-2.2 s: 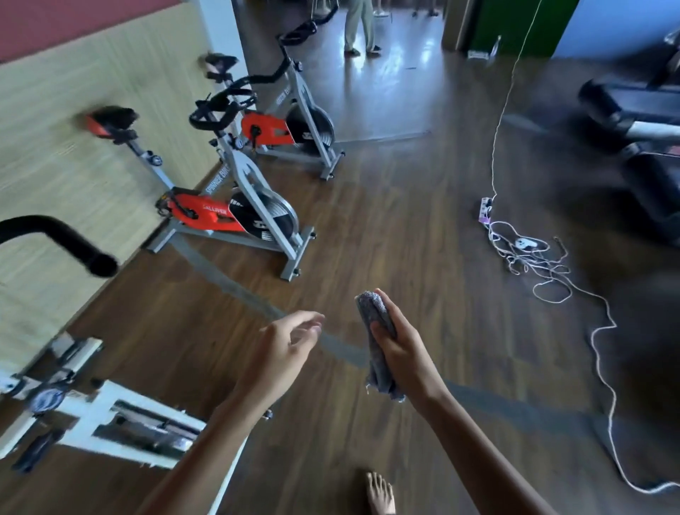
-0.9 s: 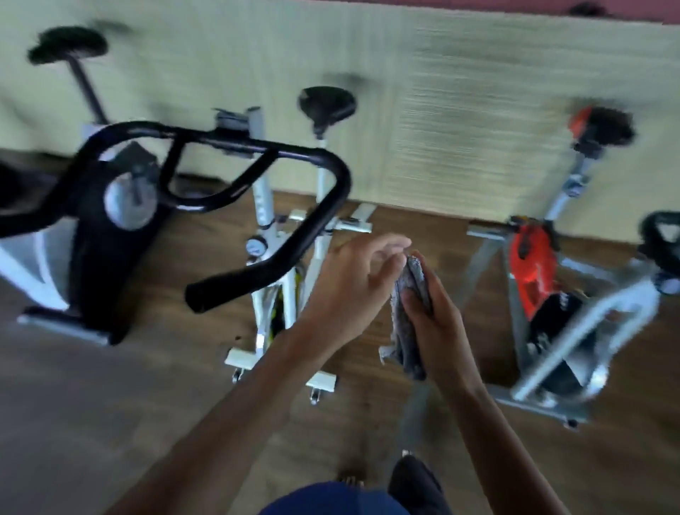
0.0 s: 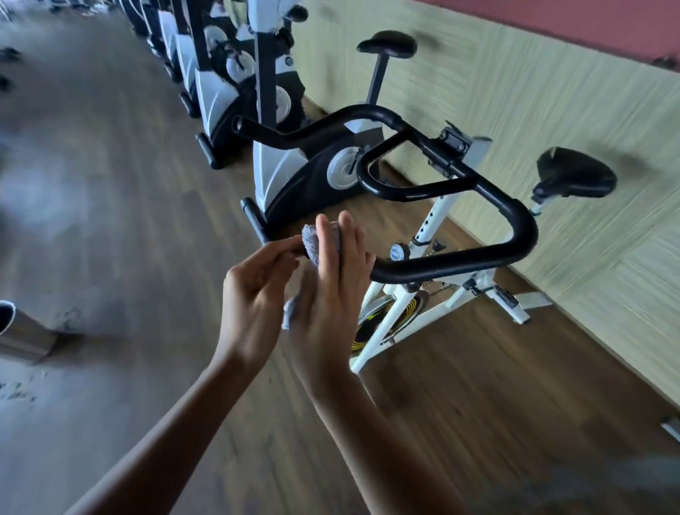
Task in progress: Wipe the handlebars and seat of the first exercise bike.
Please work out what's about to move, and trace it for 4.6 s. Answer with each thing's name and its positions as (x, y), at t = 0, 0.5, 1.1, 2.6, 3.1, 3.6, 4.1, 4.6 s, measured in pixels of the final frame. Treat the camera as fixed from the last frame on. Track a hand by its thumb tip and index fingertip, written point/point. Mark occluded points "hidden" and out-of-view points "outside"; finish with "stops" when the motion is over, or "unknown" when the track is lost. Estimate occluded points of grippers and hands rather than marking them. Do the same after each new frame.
grey cleaning cloth: (311, 246) (323, 260) (383, 280) (466, 265) (510, 262) (526, 238) (518, 221) (491, 172)
left hand: (288, 259)/(309, 240) (292, 260)/(307, 240) (358, 304)/(357, 252) (446, 297)/(430, 254) (483, 287)/(473, 251) (493, 280)/(483, 253) (497, 283)/(485, 253) (396, 279)/(353, 274)
right hand: (309, 263)/(325, 221) (328, 274)/(334, 238) (387, 284)/(395, 250) (477, 262)/(468, 241) (516, 258)/(500, 239) (526, 225)/(510, 208) (524, 212)/(500, 198) (486, 168)/(461, 145)

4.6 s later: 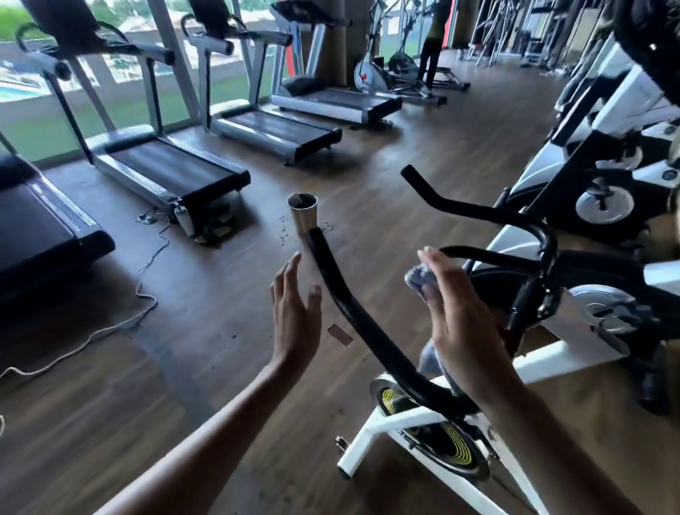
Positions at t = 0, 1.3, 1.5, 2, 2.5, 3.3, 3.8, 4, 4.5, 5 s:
grey cleaning cloth: (425, 292) (304, 236) (305, 236) (393, 330) (441, 379) (440, 397) (473, 397) (481, 382) (491, 345) (413, 312)
left hand: (313, 283)/(300, 256) (311, 253)/(321, 249) (309, 253)/(317, 251) (310, 263)/(317, 254) (354, 314)/(359, 299) (373, 331)/(373, 314) (370, 333)/(371, 314) (369, 333)/(371, 314) (371, 332)/(371, 313) (311, 301)/(316, 283)
right hand: (415, 280)/(415, 250) (307, 244)/(310, 210) (306, 245)/(314, 213) (341, 314)/(349, 277) (373, 352)/(383, 318) (430, 411)/(426, 373) (489, 386)/(469, 362) (496, 374)/(473, 351) (501, 344)/(485, 323) (398, 280)/(386, 271)

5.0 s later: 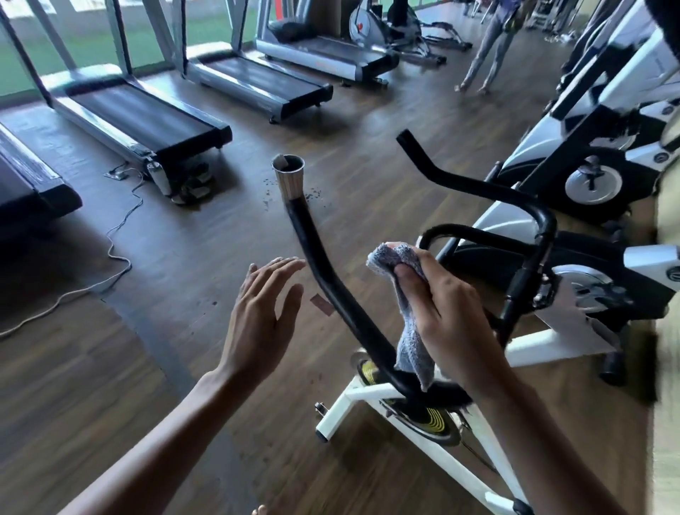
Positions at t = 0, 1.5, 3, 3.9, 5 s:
grey cleaning cloth: (406, 303) (313, 200) (504, 331) (507, 367) (471, 390)
left hand: (291, 282)/(297, 261) (310, 173)/(322, 172) (472, 276)/(491, 292) (456, 375)/(500, 395) (436, 378)/(457, 412)
right hand: (392, 267)/(378, 253) (331, 186)/(329, 190) (528, 322)/(530, 351) (434, 387)/(456, 416) (394, 372)/(418, 402)

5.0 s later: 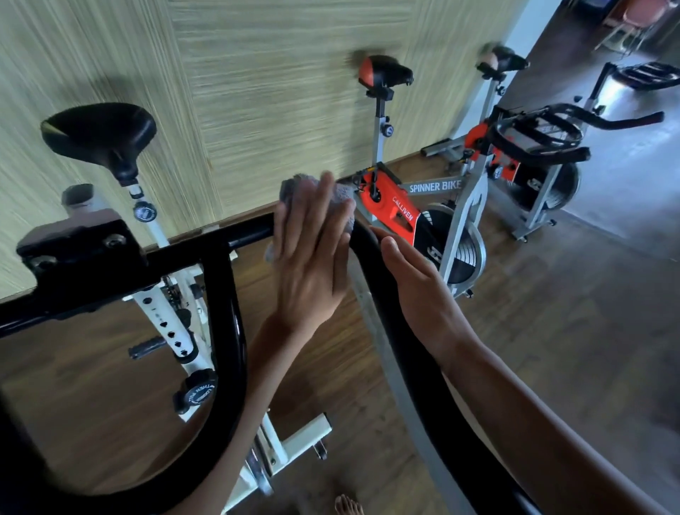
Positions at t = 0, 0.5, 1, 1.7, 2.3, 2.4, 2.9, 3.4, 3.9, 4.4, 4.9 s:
grey cleaning cloth: (313, 202) (351, 216) (362, 224) (433, 384) (456, 415) (464, 435) outside (435, 428) (406, 285) (374, 271) (344, 257)
left hand: (338, 226)/(341, 192) (360, 257)/(367, 213) (376, 259)/(387, 233) (483, 493)/(461, 371) (442, 427)/(467, 389) (453, 454)/(480, 410) outside (446, 370)/(455, 351) (410, 267)/(399, 248) (274, 253)/(255, 233) (278, 264)/(245, 219)
right hand: (385, 241)/(359, 228) (401, 299)/(392, 263) (440, 357)/(422, 331) (576, 476)/(529, 460) (611, 482)/(545, 464) (617, 486)/(555, 460) (657, 479)/(611, 486) (552, 384)/(522, 394) (440, 234)/(423, 255) (334, 268)/(367, 200) (329, 232)/(328, 174)

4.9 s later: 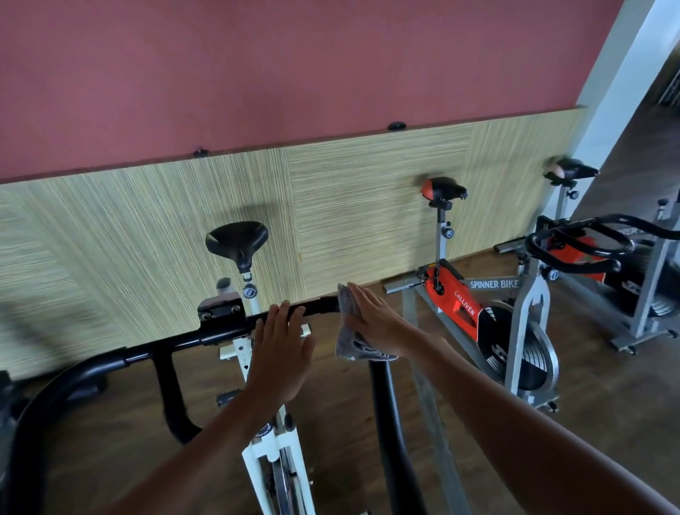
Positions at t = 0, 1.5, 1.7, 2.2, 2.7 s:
grey cleaning cloth: (356, 331) (382, 380) (437, 429) outside outside
left hand: (312, 330)/(299, 302) (339, 352)/(336, 337) (368, 400)/(376, 391) (403, 506)/(421, 505) outside
right hand: (345, 314)/(352, 279) (395, 369)/(387, 332) (449, 420)/(444, 374) outside outside

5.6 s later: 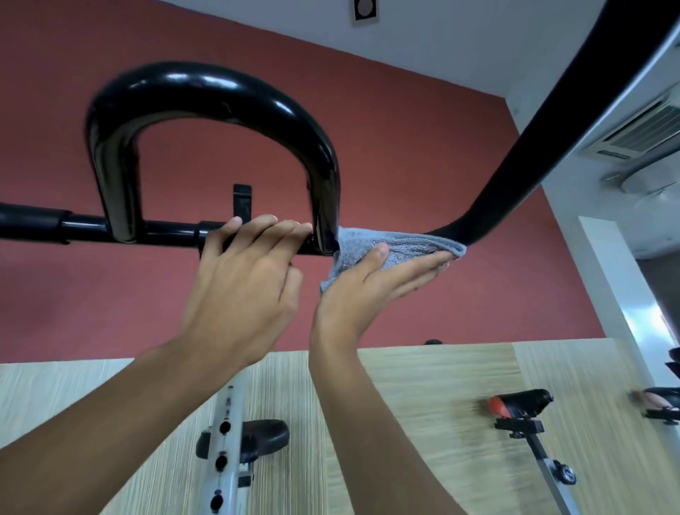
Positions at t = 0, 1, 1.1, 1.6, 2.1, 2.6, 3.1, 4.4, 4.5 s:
grey cleaning cloth: (388, 250) (593, 49) (635, 8) outside outside (505, 145) (563, 122) (522, 308) (502, 320)
left hand: (284, 263)/(302, 233) (357, 106)/(313, 77) (355, 135)/(300, 144) (359, 181)/(302, 156) (357, 123)/(318, 154) (378, 177)/(311, 178) (433, 126)/(408, 155) (477, 299)/(468, 305) (454, 309)/(447, 316)
right hand: (388, 246)/(450, 248) (596, 40)/outside outside outside/(645, 86) (606, 48)/(530, 93) (495, 124)/(463, 167) (553, 104)/(531, 145) (500, 296)/(488, 304) (477, 307)/(466, 315)

